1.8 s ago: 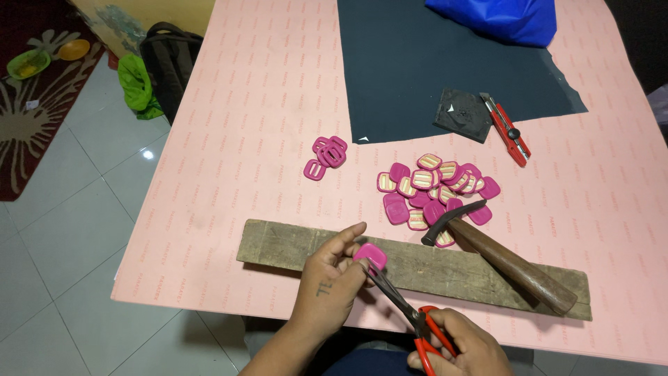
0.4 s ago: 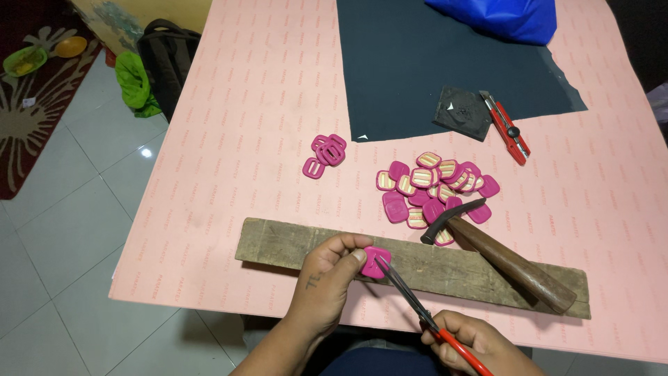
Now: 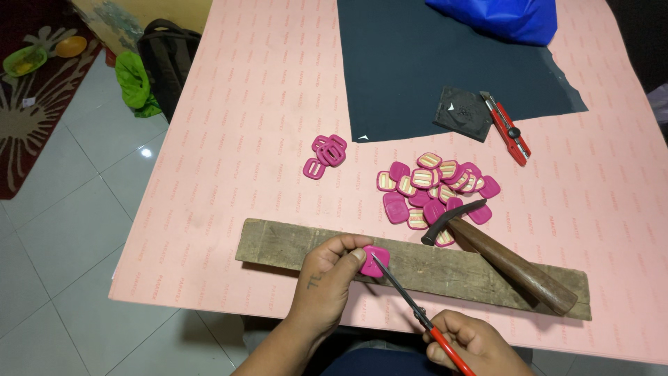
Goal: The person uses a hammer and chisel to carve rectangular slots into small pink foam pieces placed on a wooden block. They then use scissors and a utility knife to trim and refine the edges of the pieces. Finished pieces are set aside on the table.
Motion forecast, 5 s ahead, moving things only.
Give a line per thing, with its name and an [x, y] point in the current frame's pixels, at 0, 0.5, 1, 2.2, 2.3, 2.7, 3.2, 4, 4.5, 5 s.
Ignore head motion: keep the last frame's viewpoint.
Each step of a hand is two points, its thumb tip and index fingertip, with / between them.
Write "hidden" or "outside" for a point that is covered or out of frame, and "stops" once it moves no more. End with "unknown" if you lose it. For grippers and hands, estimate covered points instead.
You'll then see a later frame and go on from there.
pink square buckle piece: [375, 261] [366, 247] [380, 251] [378, 259] [368, 251] [369, 258] [364, 239] [368, 233] [362, 221] [357, 214]
red-handled scissors: [422, 315] [428, 320] [426, 318] [422, 320] [428, 326] [583, 232] [565, 195] [556, 194] stops
red utility knife: [506, 128] [506, 128] [506, 128] [506, 128] [506, 128] [506, 128] [506, 128] [505, 127] [533, 160] [405, 259]
left hand: [361, 251]/[373, 245] [363, 253]/[367, 235] [360, 245]/[368, 251] [362, 244]/[371, 262] [352, 241]/[364, 250] [365, 263]/[372, 246] [360, 244]/[363, 235] [363, 240]/[366, 233] [360, 225]/[359, 212] [357, 219]/[353, 219]
right hand: [429, 353]/[432, 344] [438, 356]/[420, 340] [436, 350]/[419, 339] [428, 361]/[441, 355] [439, 372]/[445, 344] [570, 260]/[596, 258] [559, 217]/[583, 211] [505, 159]/[525, 143] [539, 208]/[528, 183] [421, 287]/[404, 265]

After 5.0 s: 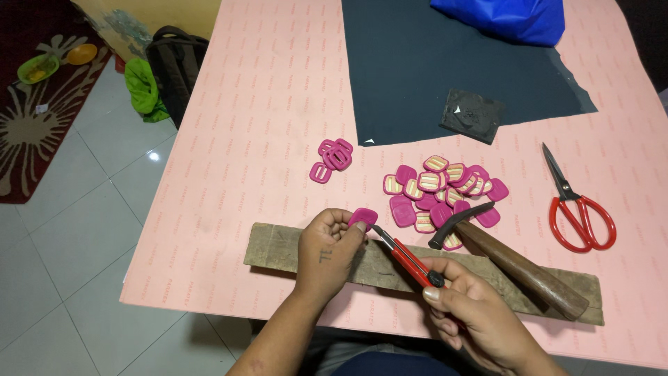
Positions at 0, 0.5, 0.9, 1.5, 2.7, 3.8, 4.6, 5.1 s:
red utility knife: [413, 265] [409, 266] [406, 266] [403, 263] [404, 265] [398, 269] [402, 277] [402, 277]
left hand: [363, 223]/[360, 223] [362, 224]/[360, 225] [364, 229]/[365, 229] [368, 231]/[368, 235] [356, 226]/[357, 221] [351, 218]/[355, 214] [352, 221]/[349, 209] [356, 225]/[353, 217]
right hand: [429, 291]/[412, 269] [423, 279]/[404, 264] [416, 278]/[398, 264] [411, 271]/[393, 263] [417, 270]/[399, 266] [417, 277]/[393, 270] stops

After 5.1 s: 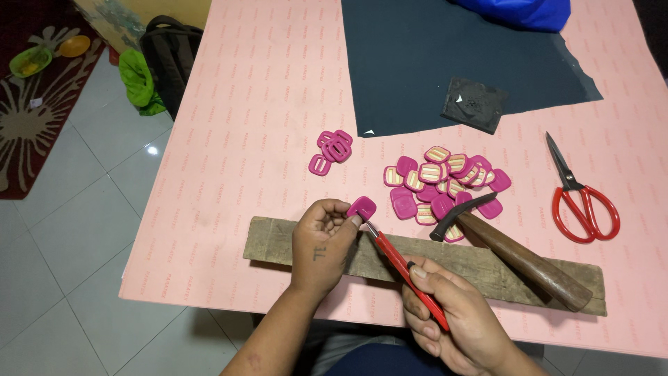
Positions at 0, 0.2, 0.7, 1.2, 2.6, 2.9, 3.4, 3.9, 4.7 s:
pink square buckle piece: [362, 209] [362, 209] [364, 211] [358, 209] [366, 215] [367, 216] [361, 214] [360, 211] [385, 231]
red utility knife: [405, 272] [405, 270] [401, 270] [407, 269] [402, 266] [400, 263] [407, 277] [536, 177] [534, 192]
wooden-handled hammer: [510, 252] [510, 252] [510, 252] [510, 252] [510, 252] [510, 252] [510, 252] [510, 252] [512, 238]
left hand: [357, 218]/[354, 209] [357, 218]/[354, 212] [356, 220]/[353, 214] [355, 217]/[349, 212] [361, 223]/[361, 219] [362, 223]/[361, 219] [359, 218]/[354, 216] [356, 221]/[350, 197] [380, 235]/[379, 218]
right hand: [419, 269]/[390, 264] [420, 268]/[391, 265] [414, 268]/[392, 267] [420, 271]/[398, 270] [412, 263]/[396, 271] [409, 260]/[397, 272] [419, 276]/[407, 285] [538, 189]/[541, 178] [485, 240]/[506, 228]

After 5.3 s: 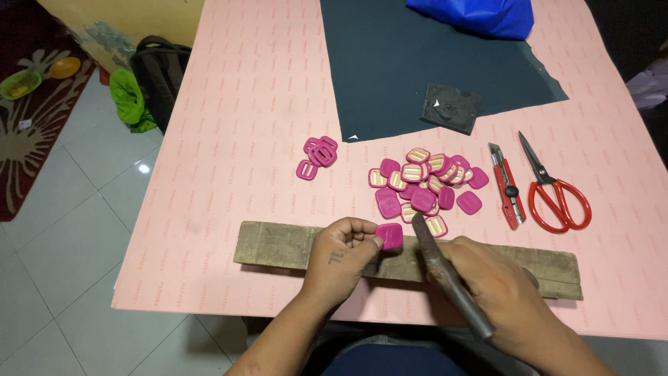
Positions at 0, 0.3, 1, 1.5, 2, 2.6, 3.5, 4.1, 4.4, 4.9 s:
pink square buckle piece: [389, 236] [392, 235] [389, 254] [385, 243] [385, 254] [395, 243] [392, 255] [386, 247] [391, 249] [392, 251]
wooden-handled hammer: [459, 282] [439, 285] [430, 283] [427, 282] [431, 297] [432, 292] [426, 286] [423, 287] [471, 263] [447, 227]
left hand: [378, 240]/[379, 235] [380, 243]/[381, 238] [373, 254]/[374, 254] [374, 250]/[379, 234] [385, 264]/[387, 248] [382, 247]/[384, 242] [379, 253]/[382, 253] [373, 245]/[374, 242] [388, 271]/[388, 258] [391, 268]/[388, 250]
right hand: [442, 282]/[439, 265] [413, 286]/[420, 274] [394, 290]/[413, 276] [394, 294]/[416, 282] [400, 309]/[419, 294] [403, 297]/[415, 286] [400, 294]/[411, 281] [400, 303]/[422, 295] [468, 278]/[478, 263] [429, 240]/[437, 227]

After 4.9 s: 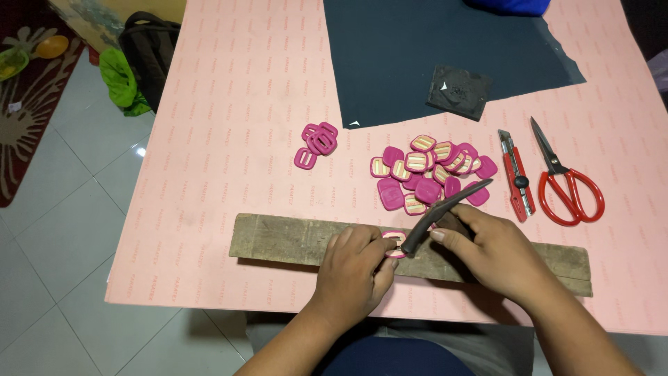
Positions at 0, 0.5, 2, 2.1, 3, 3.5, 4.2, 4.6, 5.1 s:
wooden-handled hammer: [455, 223] [436, 210] [466, 257] [478, 268] [447, 248] [453, 238] [448, 261] [465, 269] [493, 303]
left hand: [393, 262]/[391, 244] [395, 261]/[390, 256] [398, 269]/[388, 232] [410, 266]/[390, 238] [388, 261]/[386, 246] [390, 257]/[381, 236] [373, 264]/[380, 234] [380, 263]/[377, 230] [378, 245]/[384, 234]
right hand: [434, 233]/[441, 219] [413, 225]/[423, 208] [445, 271]/[451, 256] [469, 279]/[462, 255] [445, 259]/[440, 231] [433, 225]/[417, 204] [440, 276]/[442, 257] [464, 273]/[456, 258] [468, 307]/[471, 279]

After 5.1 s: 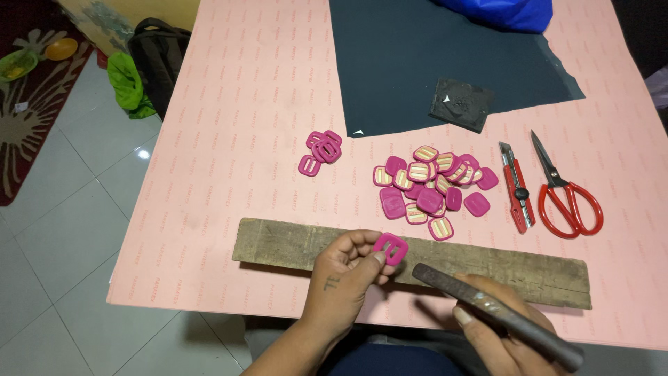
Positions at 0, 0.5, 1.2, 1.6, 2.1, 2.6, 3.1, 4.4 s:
pink square buckle piece: [390, 249] [404, 259] [399, 266] [405, 264] [408, 266] [409, 277] [389, 255] [381, 259]
wooden-handled hammer: [493, 313] [450, 322] [461, 317] [454, 323] [444, 325] [460, 317] [470, 281] [431, 257]
left hand: [380, 253]/[385, 242] [394, 262]/[395, 254] [389, 268]/[392, 263] [389, 268]/[394, 264] [392, 273]/[396, 268] [396, 283]/[404, 280] [375, 277]/[379, 261] [388, 294]/[392, 270]
right hand: [468, 317]/[471, 289] [439, 322]/[439, 280] [431, 313]/[430, 273] [434, 316]/[430, 273] [426, 321]/[423, 282] [429, 321]/[427, 297] [453, 292]/[453, 285] [404, 268]/[401, 249]

